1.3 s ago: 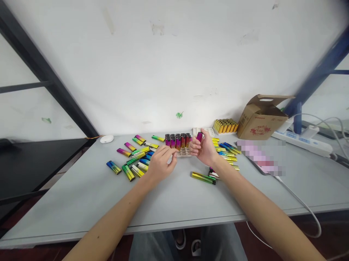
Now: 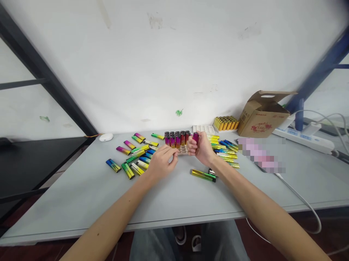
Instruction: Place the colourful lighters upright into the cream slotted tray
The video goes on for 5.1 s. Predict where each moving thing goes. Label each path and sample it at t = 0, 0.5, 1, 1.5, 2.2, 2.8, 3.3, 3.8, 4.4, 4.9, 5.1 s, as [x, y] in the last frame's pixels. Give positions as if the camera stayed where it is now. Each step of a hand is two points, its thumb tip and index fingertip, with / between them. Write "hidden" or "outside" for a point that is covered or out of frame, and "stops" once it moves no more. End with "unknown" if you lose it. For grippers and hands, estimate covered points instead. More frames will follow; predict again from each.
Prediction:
purple and gold lighter: [195, 140] [195, 139] [193, 140] [190, 142] [190, 136] [183, 141] stops
purple and gold lighter: hidden hidden hidden hidden hidden hidden hidden [193, 141] [194, 143] [205, 130] [198, 133]
left hand: [176, 155]/[180, 155] [176, 155]/[180, 156] [176, 156]/[180, 157] [175, 156]/[179, 157] [173, 154]/[178, 153] [171, 154]/[176, 154] [173, 153]/[175, 151] [171, 150]/[173, 151] [173, 151]/[174, 153] [173, 152]/[175, 155] [175, 155]/[177, 159]
right hand: [194, 132]/[196, 142] [194, 131]/[195, 143] [192, 133]/[194, 144] [190, 134]/[191, 145] [188, 135]/[185, 136] [184, 144]/[182, 140] [187, 143]/[184, 135] [196, 136]/[192, 129] [193, 145]/[195, 146] [202, 132]/[200, 129] [197, 133]/[192, 132]

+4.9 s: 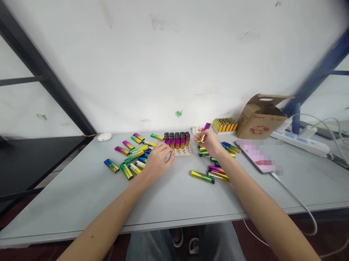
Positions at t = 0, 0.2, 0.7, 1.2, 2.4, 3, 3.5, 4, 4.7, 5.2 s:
purple and gold lighter: [204, 132] [197, 135] [188, 141] [173, 150] [165, 150] [164, 151] [173, 153] [174, 151] [187, 138] [188, 143]
left hand: [172, 153]/[174, 156] [175, 156]/[177, 160] [176, 154]/[178, 149] [178, 155]/[180, 157] [165, 144]/[167, 152] [163, 143]/[166, 153] [173, 149]/[179, 153] [181, 154]/[183, 151] [180, 152]/[178, 149] [175, 148]/[174, 149]
right hand: [202, 133]/[199, 130] [197, 135]/[192, 133] [189, 136]/[185, 139] [177, 155]/[174, 149] [203, 128]/[195, 133] [201, 129]/[195, 132] [206, 126]/[199, 130] [180, 148]/[177, 145] [190, 135]/[192, 132] [192, 141]/[191, 137]

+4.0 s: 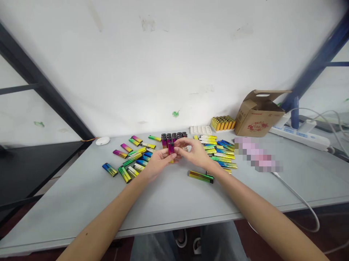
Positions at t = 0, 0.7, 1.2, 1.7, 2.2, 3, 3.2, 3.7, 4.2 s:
purple and gold lighter: [171, 152] [182, 139] [185, 143] stops
purple and gold lighter: [120, 154] [120, 154] [120, 154] [120, 154] [120, 154] [120, 154] [119, 152] [117, 145] [114, 139]
left hand: [178, 154]/[180, 151] [177, 152]/[176, 149] [172, 149]/[172, 149] [167, 154]/[168, 152] [165, 156]/[164, 154] [152, 146]/[150, 144] [134, 144]/[132, 141] [123, 152]/[118, 145] [124, 137]/[115, 131]
right hand: [176, 148]/[174, 146] [186, 135]/[188, 131] [189, 141]/[188, 137] [190, 139]/[191, 134] [185, 156]/[187, 144] [187, 153]/[190, 143] [186, 153]/[189, 144] [187, 152]/[189, 144] [187, 150]/[189, 143]

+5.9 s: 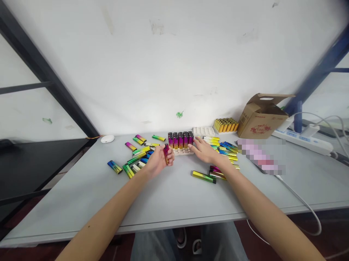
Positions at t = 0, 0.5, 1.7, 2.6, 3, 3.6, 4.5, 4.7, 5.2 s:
purple and gold lighter: [166, 154] [167, 154] [174, 153] [176, 144] [171, 146] stops
purple and gold lighter: [131, 146] [131, 146] [131, 146] [131, 146] [128, 144] [130, 146] [141, 135] [154, 137] [166, 147]
left hand: [167, 146]/[167, 154] [167, 147]/[168, 154] [180, 153]/[182, 154] [173, 148]/[173, 145] [131, 143]/[130, 140] [134, 147]/[127, 140] [142, 136]/[137, 130] [155, 139]/[155, 134] [166, 143]/[171, 140]
right hand: [189, 145]/[191, 145] [189, 145]/[191, 145] [182, 148]/[177, 146] [182, 140]/[184, 137] [177, 147]/[176, 145] [177, 150]/[171, 140] [176, 157]/[173, 138] [177, 150]/[177, 135] [185, 144]/[182, 138]

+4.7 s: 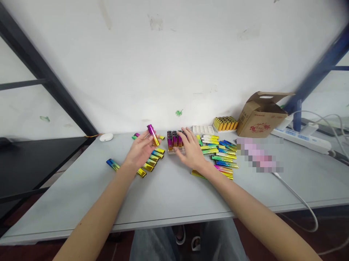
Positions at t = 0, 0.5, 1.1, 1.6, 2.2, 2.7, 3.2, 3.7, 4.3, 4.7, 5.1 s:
purple and gold lighter: [153, 135] [165, 145] [163, 148] [163, 150] [163, 150] [165, 151] [168, 150] [172, 153] [177, 142] [177, 143] [175, 145]
left hand: [154, 137]/[154, 132] [165, 142]/[170, 139] [159, 138]/[164, 147] [161, 141]/[163, 149] [162, 143]/[164, 149] [165, 143]/[167, 152] [167, 143]/[172, 149] [178, 152]/[181, 152] [171, 146]/[170, 146] [144, 140]/[143, 138] [139, 138]/[137, 137]
right hand: [176, 148]/[176, 133] [184, 142]/[181, 137] [184, 142]/[180, 139] [184, 143]/[179, 140] [183, 144]/[179, 140] [184, 142]/[179, 139] [187, 140]/[182, 136] [180, 147]/[175, 143] [181, 141]/[183, 136] [182, 143]/[182, 140] [181, 144]/[175, 140]

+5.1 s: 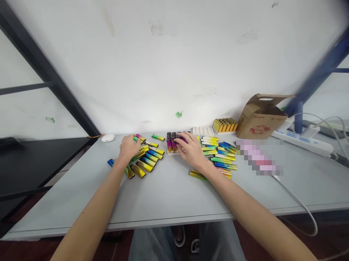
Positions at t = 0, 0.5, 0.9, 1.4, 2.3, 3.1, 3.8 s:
purple and gold lighter: [141, 138] [141, 136] [141, 135] [172, 145] [182, 143] [188, 145] [185, 147]
right hand: [180, 145]/[174, 141] [181, 148]/[176, 138] [180, 147]/[176, 138] [174, 147]/[173, 145] [186, 135]/[183, 141] [189, 135]/[191, 147] [185, 138]/[188, 149]

